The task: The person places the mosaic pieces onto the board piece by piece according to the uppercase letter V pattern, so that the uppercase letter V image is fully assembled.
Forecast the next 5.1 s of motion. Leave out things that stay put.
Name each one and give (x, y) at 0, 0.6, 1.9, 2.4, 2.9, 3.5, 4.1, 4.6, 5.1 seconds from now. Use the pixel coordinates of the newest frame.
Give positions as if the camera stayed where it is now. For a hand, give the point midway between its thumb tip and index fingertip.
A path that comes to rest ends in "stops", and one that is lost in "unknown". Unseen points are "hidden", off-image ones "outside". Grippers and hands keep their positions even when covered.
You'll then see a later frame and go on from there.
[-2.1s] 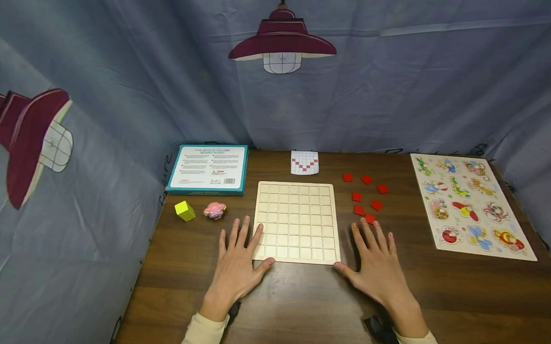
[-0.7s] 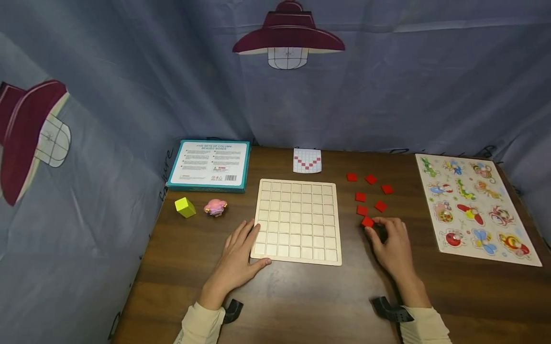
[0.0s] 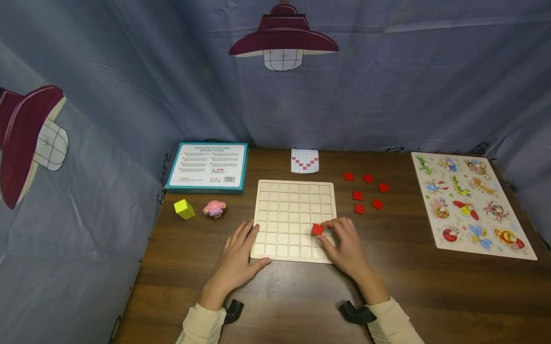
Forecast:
red square mosaic tile: (317, 229) (299, 236) (294, 239) stops
red square mosaic tile: (359, 209) (359, 209) (359, 209) (359, 209) (359, 209) (357, 210) (357, 210) (341, 211) (311, 219)
right hand: (327, 232) (306, 239) (301, 241) (307, 236) (367, 212) (367, 213) (368, 214) (350, 215) (321, 221)

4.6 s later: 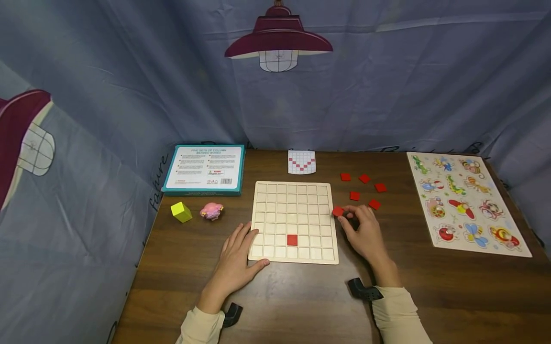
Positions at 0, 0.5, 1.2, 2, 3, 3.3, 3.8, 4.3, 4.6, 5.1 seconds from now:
red square mosaic tile: (338, 211) (309, 219) (282, 226) stops
red square mosaic tile: (374, 204) (374, 204) (374, 204) (374, 204) (375, 204) (372, 204) (372, 205) (360, 201) (335, 203) (296, 210)
right hand: (348, 215) (318, 222) (290, 228) (288, 229) (382, 205) (382, 207) (383, 208) (370, 204) (345, 206) (304, 212)

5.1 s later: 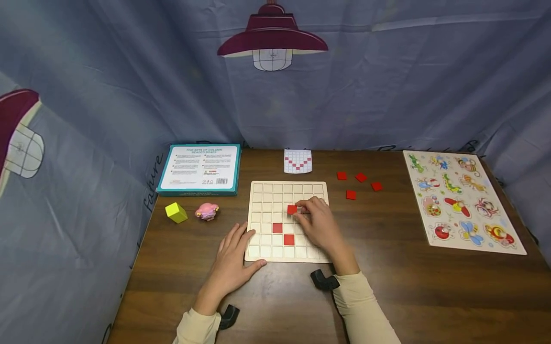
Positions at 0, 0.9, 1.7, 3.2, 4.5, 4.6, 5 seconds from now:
red square mosaic tile: (292, 209) (267, 216) stops
right hand: (300, 211) (274, 217) (279, 213) (364, 197) (361, 200) (360, 200) (352, 200)

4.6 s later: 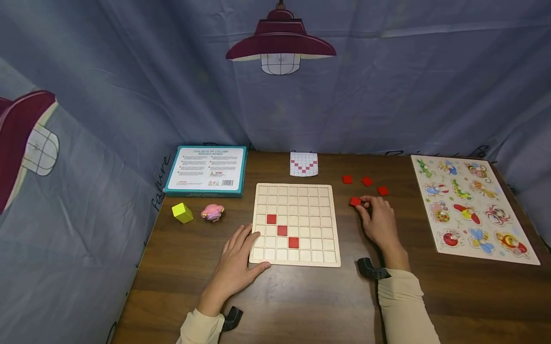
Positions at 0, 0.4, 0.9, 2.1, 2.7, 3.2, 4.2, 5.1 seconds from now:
red square mosaic tile: (355, 202) (347, 201) (322, 202) (269, 209) (261, 208) stops
right hand: (366, 204) (358, 204) (333, 204) (277, 210) (269, 209) (269, 209) (388, 200) (396, 192)

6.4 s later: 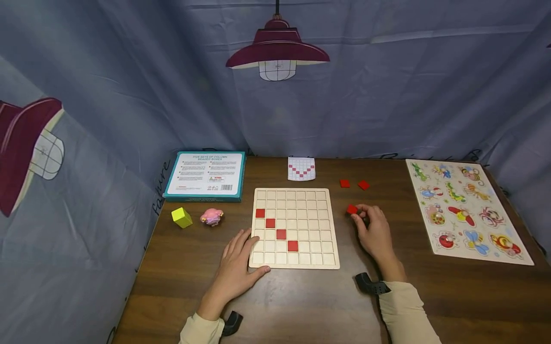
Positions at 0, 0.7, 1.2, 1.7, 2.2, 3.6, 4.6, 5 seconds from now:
red square mosaic tile: (352, 209) (305, 233) stops
red square mosaic tile: (363, 185) (363, 185) (363, 185) (363, 185) (363, 185) (363, 185) (365, 190) (358, 202)
right hand: (361, 213) (313, 234) (311, 236) (311, 236) (310, 236) (373, 193) (376, 192) (369, 207)

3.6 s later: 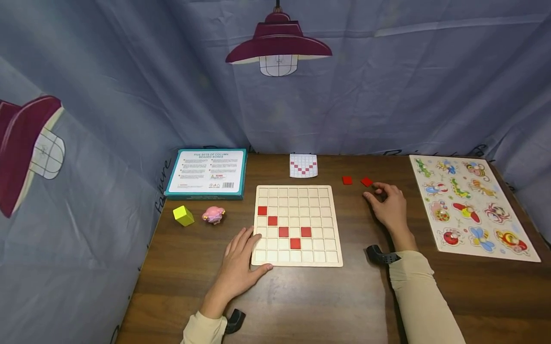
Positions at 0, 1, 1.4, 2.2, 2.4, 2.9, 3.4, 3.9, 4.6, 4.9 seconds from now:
red square mosaic tile: (367, 182) (368, 188) (362, 200) (319, 221) stops
right hand: (376, 190) (379, 190) (372, 204) (328, 222) (326, 223) (325, 224) (329, 218) (349, 207) (358, 187) (357, 181)

